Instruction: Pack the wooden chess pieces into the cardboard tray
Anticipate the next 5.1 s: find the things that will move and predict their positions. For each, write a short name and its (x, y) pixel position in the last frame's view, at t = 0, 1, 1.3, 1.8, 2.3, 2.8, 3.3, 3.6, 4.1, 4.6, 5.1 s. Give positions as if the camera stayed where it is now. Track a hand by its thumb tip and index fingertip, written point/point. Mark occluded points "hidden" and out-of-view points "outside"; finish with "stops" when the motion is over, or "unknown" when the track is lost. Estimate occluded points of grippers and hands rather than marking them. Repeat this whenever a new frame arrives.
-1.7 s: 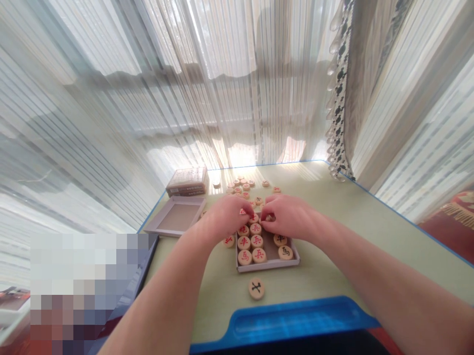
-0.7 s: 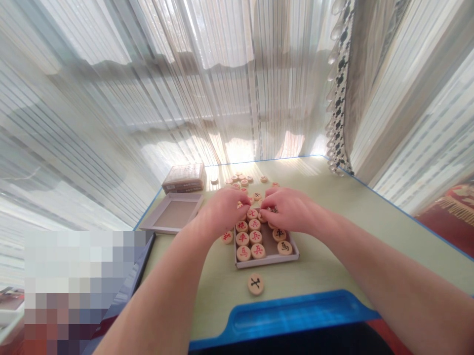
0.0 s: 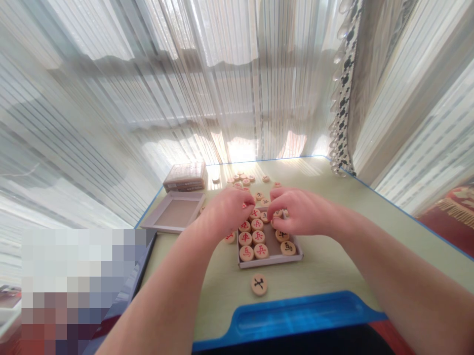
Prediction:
left hand: (250, 206)/(253, 210) (226, 204)/(233, 202) (223, 202)/(232, 198) (228, 193)/(233, 193) (236, 196)/(236, 203) stops
right hand: (278, 219)/(274, 224) (272, 229)/(257, 197) (289, 265)/(261, 201) (288, 264)/(261, 203) (281, 260)/(259, 205) (276, 236)/(271, 230) (278, 230)/(276, 235) (278, 227)/(277, 232) (280, 218)/(273, 225) (284, 222)/(274, 231) (282, 221)/(274, 226)

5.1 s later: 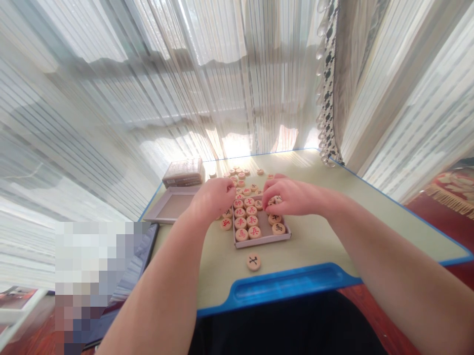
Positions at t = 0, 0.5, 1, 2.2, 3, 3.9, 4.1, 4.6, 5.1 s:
cardboard tray of chess pieces: (261, 223) (261, 223) (261, 223) (261, 223) (261, 223) (263, 225) (266, 232) (268, 235) (268, 235)
left hand: (232, 190)/(232, 196) (233, 190)/(232, 196) (228, 189)/(235, 191) (224, 192)/(237, 186) (237, 189)/(248, 192) (242, 192)/(251, 195) (246, 194)/(254, 202) (250, 196)/(257, 203) (250, 196)/(257, 201)
right hand: (273, 208)/(266, 213) (273, 206)/(265, 211) (276, 181)/(271, 182) (282, 186)/(275, 188) (288, 198)/(274, 196) (277, 199)/(273, 193) (272, 207)/(269, 202) (271, 213)/(266, 209) (271, 213)/(266, 210)

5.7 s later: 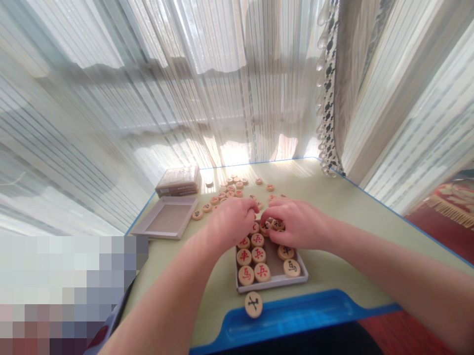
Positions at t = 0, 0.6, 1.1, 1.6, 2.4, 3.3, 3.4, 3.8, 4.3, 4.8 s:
wooden chess piece with black character: (253, 304) (253, 304) (253, 304) (255, 326) (271, 243) (269, 254) (270, 257) (269, 255) (265, 254) (265, 254)
left hand: (249, 210)/(256, 216) (249, 210)/(257, 215) (246, 205)/(253, 212) (237, 198)/(239, 209) (235, 199)/(237, 210) (240, 199)/(240, 209) stops
right hand: (270, 230)/(266, 228) (269, 231)/(269, 227) (270, 267)/(265, 261) (265, 327)/(263, 323) (274, 244)/(270, 232) (270, 247)/(274, 252) (271, 247)/(273, 252) (274, 250)/(271, 249) (273, 254)/(271, 253) (270, 256)/(271, 249)

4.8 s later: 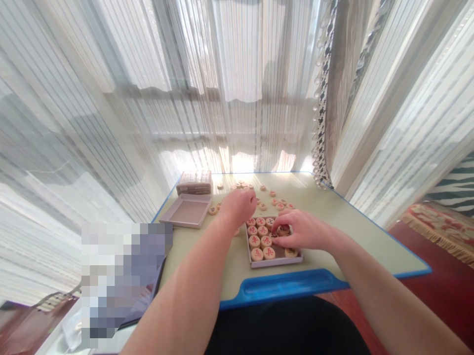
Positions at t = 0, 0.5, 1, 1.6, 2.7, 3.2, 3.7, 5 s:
left hand: (251, 197)/(252, 206) (253, 198)/(253, 207) (253, 198)/(254, 206) (254, 197)/(255, 206) (253, 198)/(253, 207) (252, 198)/(252, 207) (251, 198)/(252, 207) (252, 195)/(253, 188)
right hand: (275, 240)/(275, 237) (279, 240)/(275, 238) (282, 239)/(276, 237) (277, 236)/(277, 236) (273, 230)/(265, 233) (269, 225)/(266, 227) (268, 226)/(267, 230) (278, 205)/(270, 205)

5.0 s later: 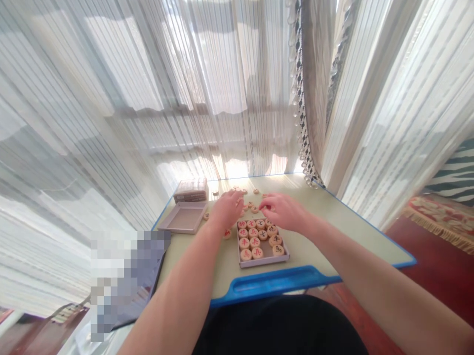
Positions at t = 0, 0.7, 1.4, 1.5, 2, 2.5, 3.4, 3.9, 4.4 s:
left hand: (243, 199)/(245, 193) (236, 189)/(240, 196) (228, 200)/(231, 193) (228, 197)/(230, 191) (224, 190)/(229, 187) (227, 211)/(234, 205) (237, 209)/(240, 197) (260, 211)/(257, 199) (258, 212)/(256, 195)
right hand: (266, 208)/(260, 208) (276, 205)/(279, 209) (275, 207)/(275, 209) (273, 207)/(274, 209) (262, 207)/(254, 203) (265, 204)/(260, 204) (264, 208)/(257, 203) (259, 211)/(254, 208) (262, 212)/(254, 204)

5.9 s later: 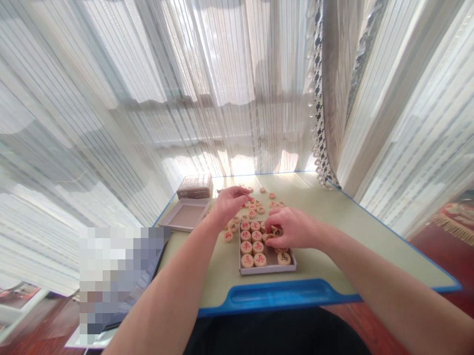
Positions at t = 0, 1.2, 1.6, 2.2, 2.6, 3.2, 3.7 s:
left hand: (250, 198)/(251, 193) (251, 198)/(253, 195) (253, 201)/(254, 199) (253, 202)/(255, 200) (254, 202)/(255, 199) (254, 202)/(256, 200) (230, 193)/(233, 192)
right hand: (269, 241)/(270, 235) (272, 237)/(268, 237) (275, 231)/(269, 235) (280, 233)/(278, 234) (282, 232)/(278, 234) (281, 244)/(281, 243) (272, 221)/(272, 223)

